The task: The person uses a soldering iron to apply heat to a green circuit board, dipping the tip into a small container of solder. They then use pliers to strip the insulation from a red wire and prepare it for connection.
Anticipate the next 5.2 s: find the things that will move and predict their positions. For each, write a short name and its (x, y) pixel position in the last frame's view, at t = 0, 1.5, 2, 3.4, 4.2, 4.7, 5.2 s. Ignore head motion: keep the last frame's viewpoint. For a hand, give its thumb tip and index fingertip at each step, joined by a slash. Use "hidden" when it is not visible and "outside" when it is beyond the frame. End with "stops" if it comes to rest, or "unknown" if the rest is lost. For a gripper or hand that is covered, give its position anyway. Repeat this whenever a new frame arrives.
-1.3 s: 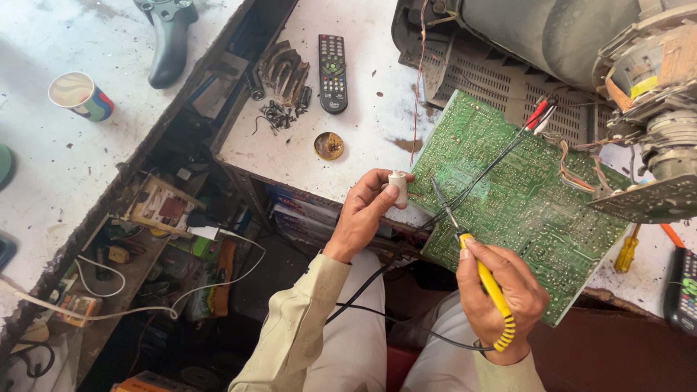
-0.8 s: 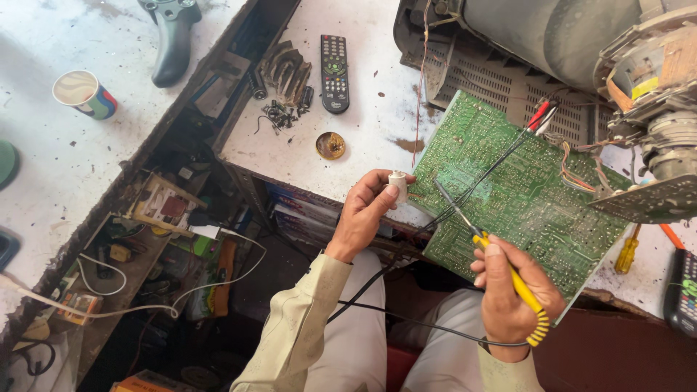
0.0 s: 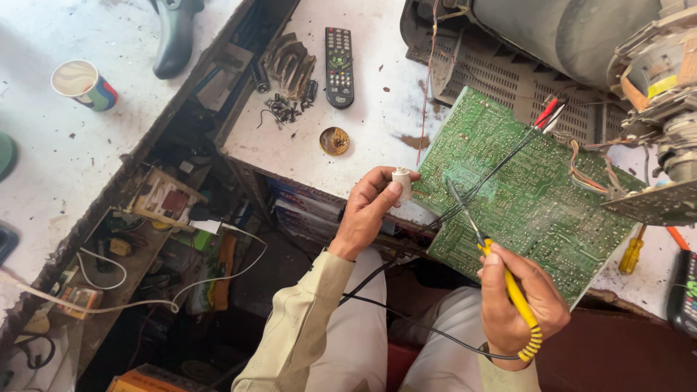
yellow soldering iron: (498, 261) (500, 251) (506, 253) (510, 251) (510, 241) (514, 238) (506, 236)
right hand: (496, 254)/(500, 244) (517, 248)/(504, 247) (524, 247)/(511, 252) (527, 248)/(515, 252) (520, 234)/(515, 231) (521, 231)/(520, 227) (516, 230)/(513, 228)

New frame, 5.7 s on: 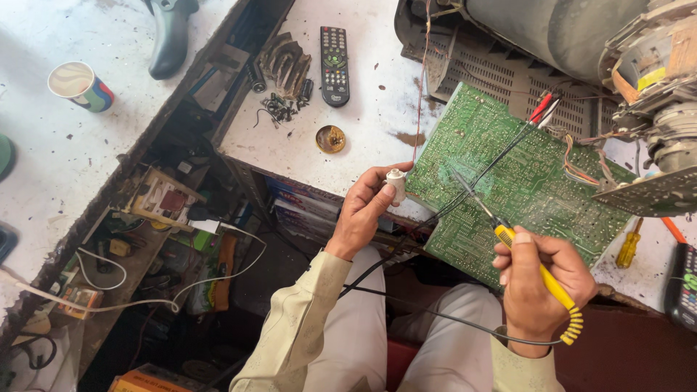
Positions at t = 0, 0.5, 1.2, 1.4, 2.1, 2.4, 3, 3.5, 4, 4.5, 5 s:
yellow soldering iron: (510, 238) (487, 255) (487, 248) (485, 245) (495, 253) (497, 260) (422, 206) (386, 183) (484, 204) (517, 242) (502, 206)
small white solder wire tube: (395, 184) (393, 182) (393, 182) (393, 182) (382, 174) (374, 152) (377, 143) stops
left hand: (393, 187)/(407, 167) (389, 183)/(401, 172) (389, 183)/(401, 172) (389, 183)/(400, 173) (383, 176)/(387, 162) (380, 160)/(370, 146) (358, 193)/(353, 182) (341, 227)/(347, 201) (342, 220)/(347, 197) (406, 173)/(407, 160) (406, 174)/(405, 174)
right hand: (523, 233)/(520, 233) (494, 251)/(494, 247) (494, 248)/(493, 244) (494, 244)/(493, 241) (508, 255)/(506, 249) (509, 263)/(509, 256) (421, 205)/(423, 192) (376, 175)/(379, 171) (503, 202)/(490, 189) (526, 246)/(530, 238) (504, 205)/(508, 197)

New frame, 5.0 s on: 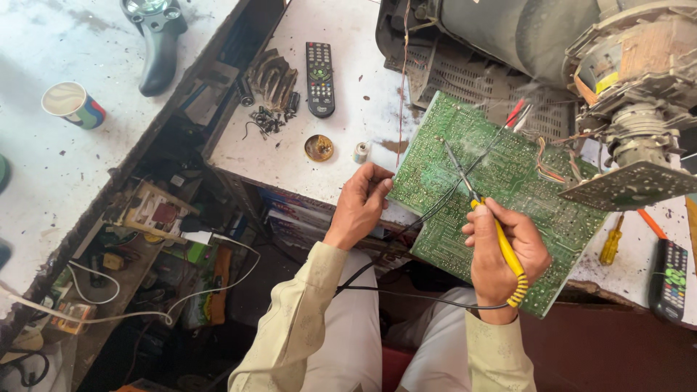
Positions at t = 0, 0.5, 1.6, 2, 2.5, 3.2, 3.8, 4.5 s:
yellow soldering iron: (482, 211) (478, 212) (486, 211) (480, 243) (476, 243) (477, 243) (474, 243) (498, 224)
right hand: (484, 210)/(487, 202) (478, 211)/(482, 204) (499, 209)/(495, 210) (493, 240)/(487, 245) (490, 239)/(483, 245) (491, 239)/(484, 247) (488, 240)/(483, 248) (511, 213)/(505, 225)

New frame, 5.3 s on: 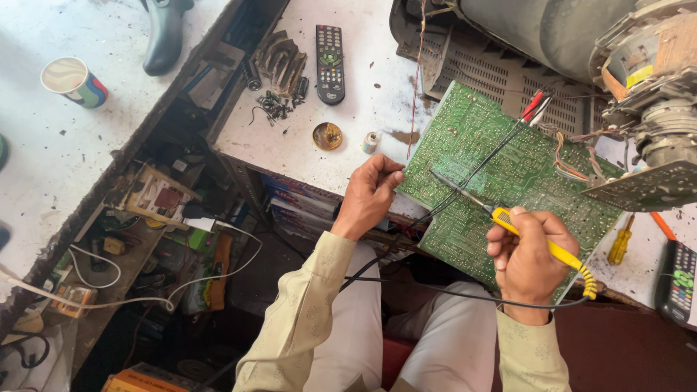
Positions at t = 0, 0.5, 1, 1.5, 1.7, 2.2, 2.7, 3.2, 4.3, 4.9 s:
yellow soldering iron: (506, 220) (490, 227) (485, 233) (511, 214) (507, 207) (506, 207) (509, 208) (507, 210) (514, 217) (487, 238)
right hand: (520, 210)/(513, 221) (503, 221)/(496, 234) (501, 226)/(494, 239) (525, 212)/(522, 210) (517, 207)/(516, 199) (518, 203)/(514, 201) (523, 205)/(518, 206) (522, 205)/(516, 209) (528, 213)/(521, 218) (502, 231)/(494, 241)

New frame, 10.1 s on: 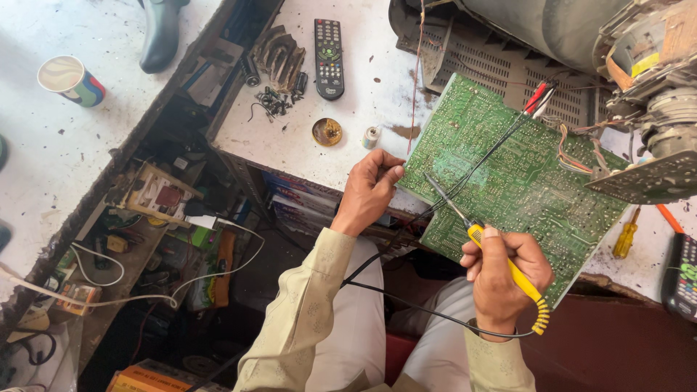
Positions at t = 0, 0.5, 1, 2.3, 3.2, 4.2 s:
right hand: (493, 228)/(488, 240) (494, 229)/(488, 240) (492, 233)/(486, 243) (485, 230)/(481, 232) (483, 232)/(486, 227) (467, 233)/(472, 227)

